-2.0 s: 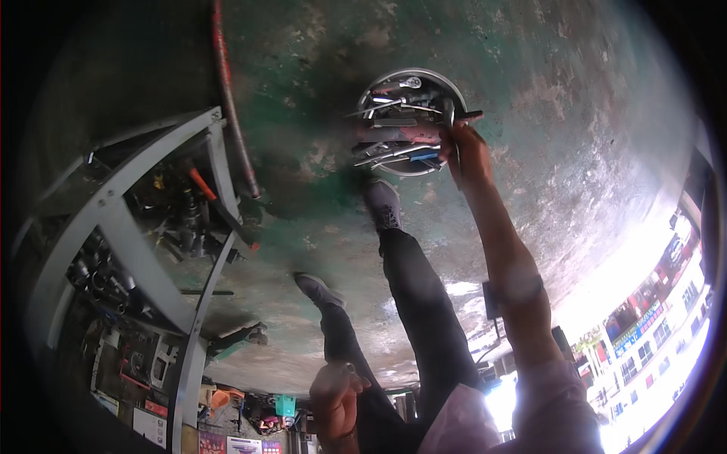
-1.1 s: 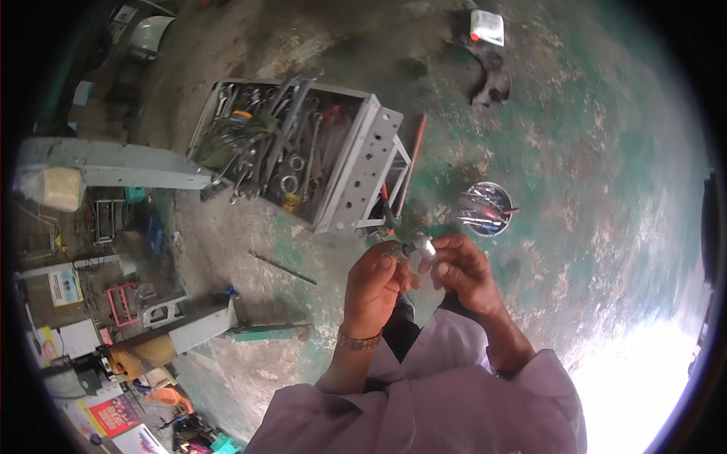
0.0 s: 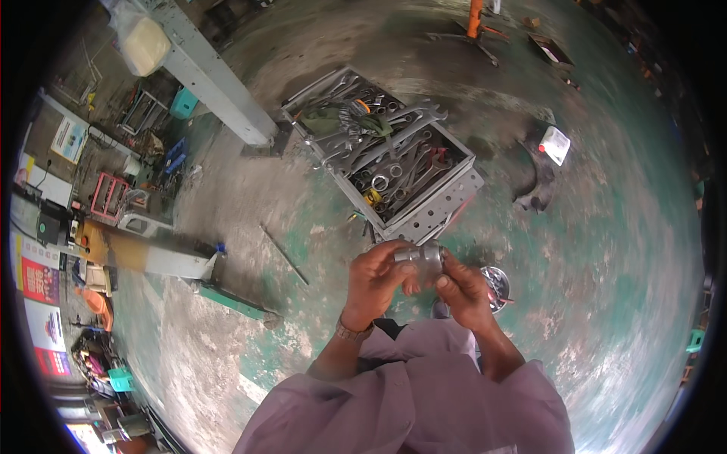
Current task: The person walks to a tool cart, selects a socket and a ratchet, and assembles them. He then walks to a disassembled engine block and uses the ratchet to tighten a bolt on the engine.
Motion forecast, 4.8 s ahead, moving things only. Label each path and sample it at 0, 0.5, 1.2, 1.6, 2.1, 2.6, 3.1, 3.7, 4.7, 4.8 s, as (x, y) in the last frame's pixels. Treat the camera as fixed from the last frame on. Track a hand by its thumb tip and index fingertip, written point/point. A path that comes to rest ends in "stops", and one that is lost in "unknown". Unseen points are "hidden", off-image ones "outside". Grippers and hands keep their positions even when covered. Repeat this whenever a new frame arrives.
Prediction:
chrome ratchet wrench: (432, 261) (421, 264) (327, 315) (251, 352) (202, 357) (178, 353) (171, 390) (171, 419) (141, 371) (138, 365)
chrome socket adapter: (407, 255) (395, 267) (302, 328) (231, 363) (204, 365) (185, 364) (174, 396) (175, 422) (141, 375) (138, 369)
left hand: (412, 264)/(415, 246) (397, 277)/(402, 266) (282, 324)/(308, 339) (219, 362)/(241, 369) (197, 370)/(211, 369) (184, 372)/(191, 368) (171, 402)/(180, 398) (174, 424)/(180, 422) (140, 378)/(142, 376) (136, 373)/(139, 371)
right hand: (438, 280)/(433, 251) (426, 285)/(419, 252) (340, 325)/(317, 302) (260, 361)/(244, 346) (201, 361)/(201, 353) (177, 355)/(177, 352) (171, 393)/(170, 387) (172, 422)/(169, 415) (142, 376)/(142, 372) (138, 370)/(139, 366)

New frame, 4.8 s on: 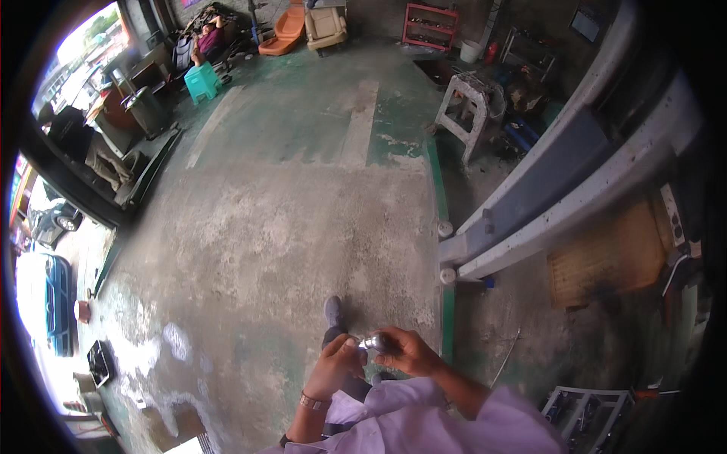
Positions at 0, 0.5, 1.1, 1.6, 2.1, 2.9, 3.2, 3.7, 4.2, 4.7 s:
chrome ratchet wrench: (381, 344) (373, 220) (415, 107) (416, 82) (429, 63) (462, 49) (469, 48) (485, 54) (490, 57) (480, 58)
chrome socket adapter: (367, 343) (363, 217) (407, 105) (411, 80) (425, 62) (460, 49) (467, 48) (484, 53) (482, 56) (480, 58)
left hand: (352, 339)/(362, 345) (356, 207)/(363, 215) (298, 146)/(299, 153) (296, 127)/(295, 131) (359, 70)/(359, 72) (395, 53)/(394, 54) (429, 43)/(428, 45) (425, 48)/(423, 50) (446, 52)/(444, 53) (453, 52)/(451, 53)
right hand: (377, 359)/(372, 337) (364, 227)/(369, 216) (409, 108)/(413, 107) (410, 80)/(414, 84) (424, 61)/(427, 65) (459, 47)/(461, 50) (466, 46)/(468, 49) (482, 51)/(485, 56) (487, 53)/(489, 57) (477, 54)/(478, 58)

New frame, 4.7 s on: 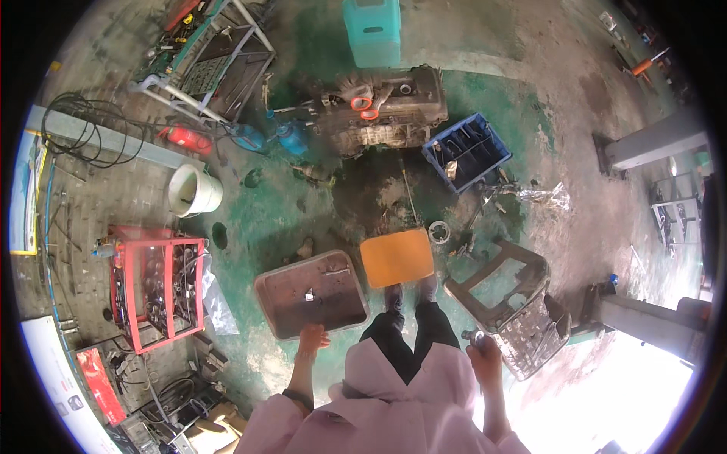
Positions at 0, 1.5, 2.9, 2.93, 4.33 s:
chrome ratchet wrench: (477, 338) (489, 331) outside outside hidden
chrome socket adapter: (467, 335) (480, 328) outside outside hidden
left hand: (321, 326)/(322, 330) (335, 324)/(336, 328) (484, 382)/(480, 381) (489, 384)/(485, 382) (590, 335)/(585, 338)
right hand: (470, 350)/(474, 343) (482, 344)/(488, 335) outside outside (625, 344)/(623, 339)

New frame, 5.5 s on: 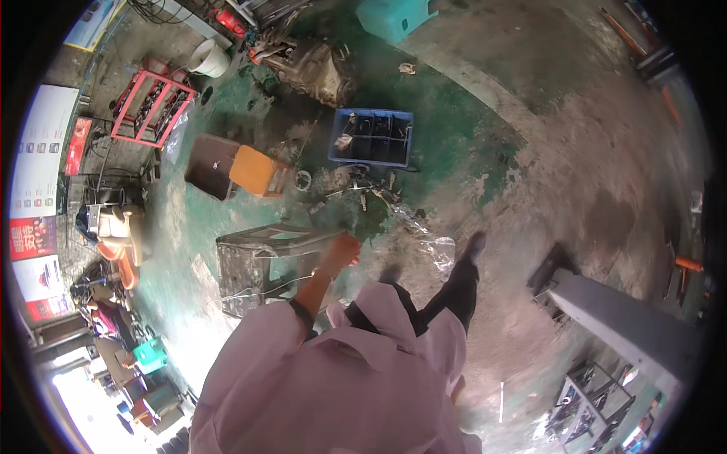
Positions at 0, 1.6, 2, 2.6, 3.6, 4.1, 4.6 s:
chrome ratchet wrench: hidden hidden (487, 21) outside (332, 13) (360, 33) (358, 43)
left hand: (358, 244)/(358, 252) (396, 79)/(400, 82) (407, 97)/(412, 98) (402, 68)/(406, 69) (376, 38)/(380, 38) (374, 53)/(377, 54) (365, 56)/(367, 60)
right hand: (449, 369)/(450, 371) (545, 90)/(549, 97) (486, 24)/(490, 22) outside (335, 9)/(331, 15) (359, 29)/(357, 34) (358, 39)/(355, 44)

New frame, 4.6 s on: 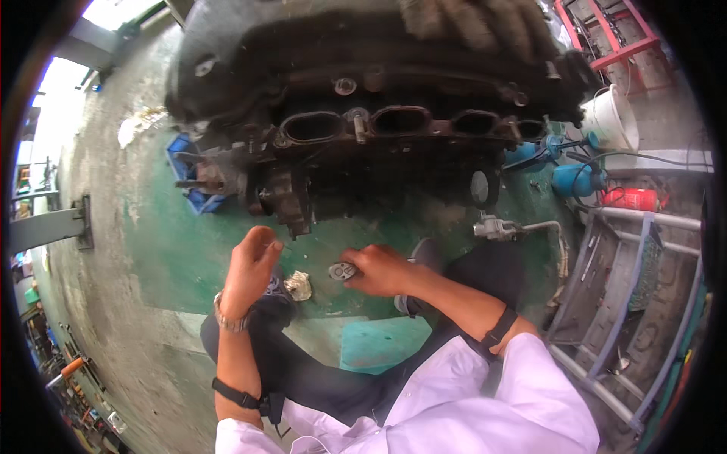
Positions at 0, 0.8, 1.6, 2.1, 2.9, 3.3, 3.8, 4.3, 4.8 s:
chrome ratchet wrench: (343, 271) (396, 263) (398, 245) (402, 241) (403, 238) (402, 239) (402, 239) (402, 238) (413, 230)
small steel socket: hidden (253, 194) (328, 104) (328, 97) (329, 86) hidden hidden hidden hidden
left hand: (277, 243)/(274, 238) (284, 216)/(283, 215) (326, 98)/(312, 89) (326, 81)/(313, 80) (324, 88)/(323, 72) (336, 85)/(313, 79) (326, 101)/(322, 79) (318, 169)/(316, 170) (400, 245)/(378, 224)
right hand: (351, 282)/(349, 265) (396, 282)/(400, 258) (396, 261)/(403, 244) (399, 258)/(406, 241) (397, 255)/(406, 240) (398, 253)/(405, 238) (398, 253)/(405, 237) (398, 255)/(406, 238) (405, 253)/(407, 229)

